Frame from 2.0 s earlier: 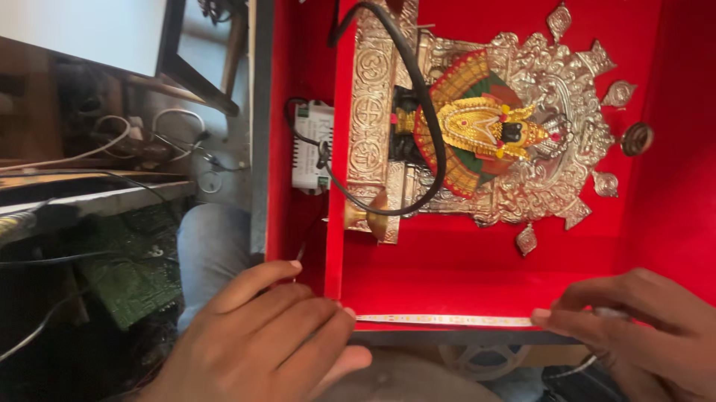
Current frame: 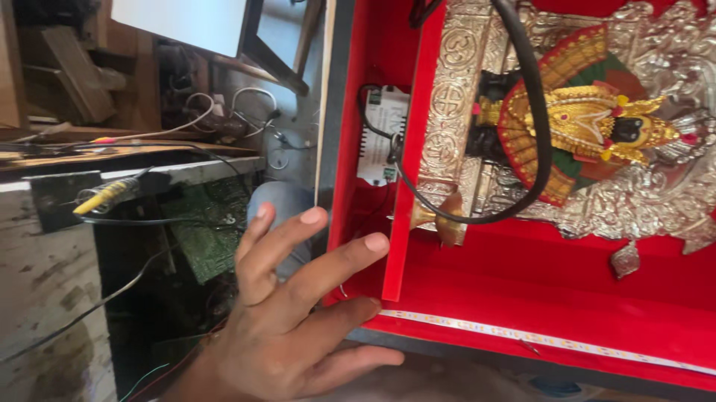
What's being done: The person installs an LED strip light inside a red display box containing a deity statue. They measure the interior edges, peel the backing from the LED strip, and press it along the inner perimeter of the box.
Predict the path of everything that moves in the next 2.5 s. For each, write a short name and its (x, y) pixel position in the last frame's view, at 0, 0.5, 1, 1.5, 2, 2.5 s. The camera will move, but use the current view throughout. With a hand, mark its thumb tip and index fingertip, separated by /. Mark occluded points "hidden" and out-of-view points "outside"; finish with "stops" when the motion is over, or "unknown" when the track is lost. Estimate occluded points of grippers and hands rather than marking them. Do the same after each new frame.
white LED strip with blue backing: (548, 341) (541, 341) (585, 351) (585, 339) (650, 311) (703, 253)
left hand: (397, 367)/(370, 312) (386, 351)/(360, 310) (385, 353)/(376, 306) (386, 356)/(377, 306) outside/(368, 380) outside

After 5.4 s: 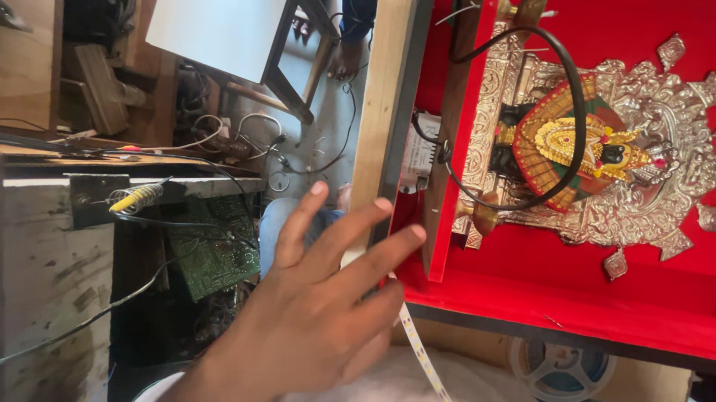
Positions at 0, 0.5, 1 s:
white LED strip with blue backing: (421, 352) (402, 343) (636, 277)
left hand: (389, 323)/(381, 302) (399, 306)/(389, 288) (477, 324)/(487, 287)

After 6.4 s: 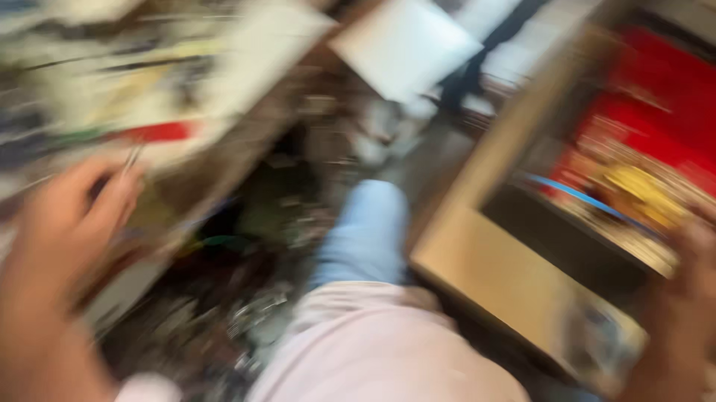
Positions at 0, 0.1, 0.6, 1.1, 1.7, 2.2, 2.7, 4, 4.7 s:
white LED strip with blue backing: hidden (648, 220) outside outside outside (682, 182) (693, 194) (704, 201) outside
metal tweezers: (125, 170) (234, 220) (583, 318) (701, 225) (633, 210) (600, 164) (585, 170) (624, 171) (657, 228)
left hand: (136, 178)/(148, 173) (263, 217)/(268, 214) (563, 278)/(569, 275) (542, 145)/(560, 140) (581, 140)/(571, 136) (577, 145)/(578, 134) (574, 140)/(594, 129) (560, 142)/(578, 142) (558, 172)/(567, 167)

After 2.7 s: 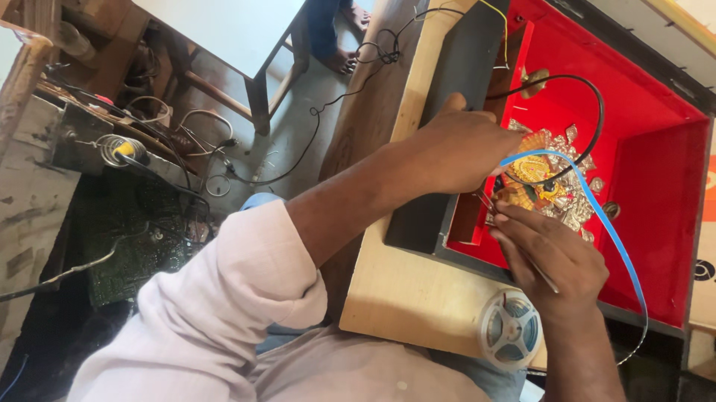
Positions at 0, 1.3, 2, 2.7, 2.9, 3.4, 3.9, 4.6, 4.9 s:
white LED strip with blue backing: (599, 209) (612, 217) (653, 268) (574, 292) (573, 297) (585, 313) stops
metal tweezers: (524, 248) (563, 243) (606, 317) (656, 347) (602, 322) (590, 341) (631, 352) (551, 320) (550, 316)
left hand: (488, 168)/(506, 152) (476, 176)/(495, 175) (487, 236)/(496, 226) (507, 252)/(498, 245) (513, 262)/(505, 255) (416, 282)/(420, 258) (412, 324)/(417, 313) (480, 302)/(489, 293) (489, 205)/(500, 193)
right hand: (493, 226)/(502, 219) (539, 220)/(547, 214) (582, 295)/(589, 283) (641, 348)/(606, 324) (585, 328)/(557, 309) (577, 341)/(577, 316) (622, 350)/(625, 329) (548, 328)/(554, 317) (542, 324)/(550, 313)

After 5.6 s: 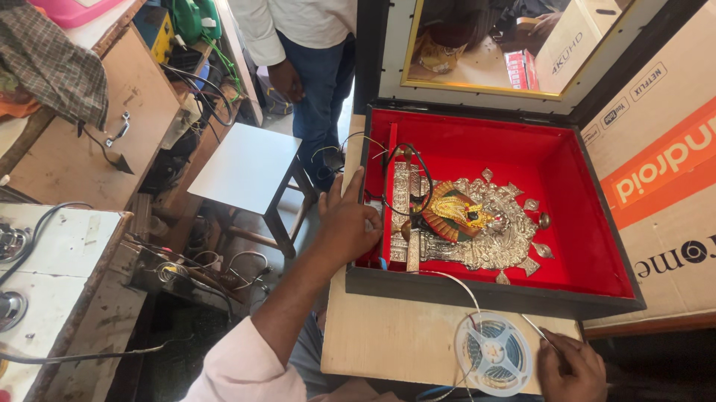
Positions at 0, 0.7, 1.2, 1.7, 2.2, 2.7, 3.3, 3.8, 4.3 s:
metal tweezers: (546, 338) (546, 339) (535, 327) (525, 315) (539, 334) (539, 337) (541, 336) stops
left hand: (378, 235)/(376, 231) (378, 241)/(376, 230) (373, 229)/(372, 226) (374, 231)/(372, 229) (373, 234)/(373, 232) (373, 235)/(373, 233) (376, 237)/(375, 233) (374, 235)/(374, 234) (354, 219)/(353, 198)

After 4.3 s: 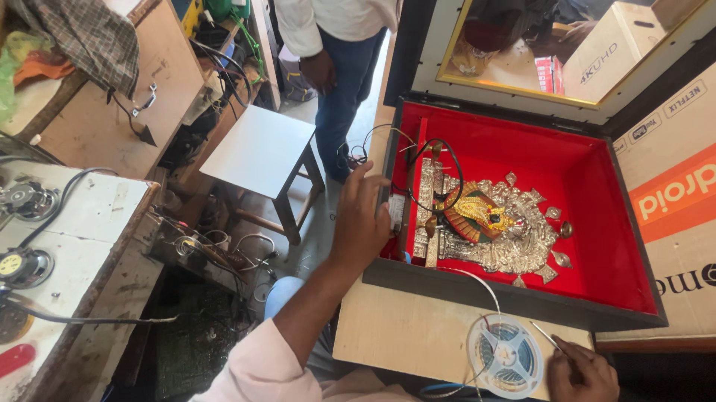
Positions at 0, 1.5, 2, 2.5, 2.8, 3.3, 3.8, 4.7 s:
left hand: (382, 208)/(385, 187) (395, 334)/(382, 332) (395, 348)/(386, 348) (396, 333)/(385, 335) (397, 335)/(381, 336) (398, 334)/(382, 334) (397, 334)/(382, 334) (395, 332)/(393, 327)
right hand: (558, 358)/(558, 345) (570, 354)/(576, 346) (552, 334)/(558, 314) (562, 335)/(572, 319) (560, 336)/(568, 318) (558, 341)/(558, 334) (558, 337)/(562, 317) (562, 336)/(565, 319)

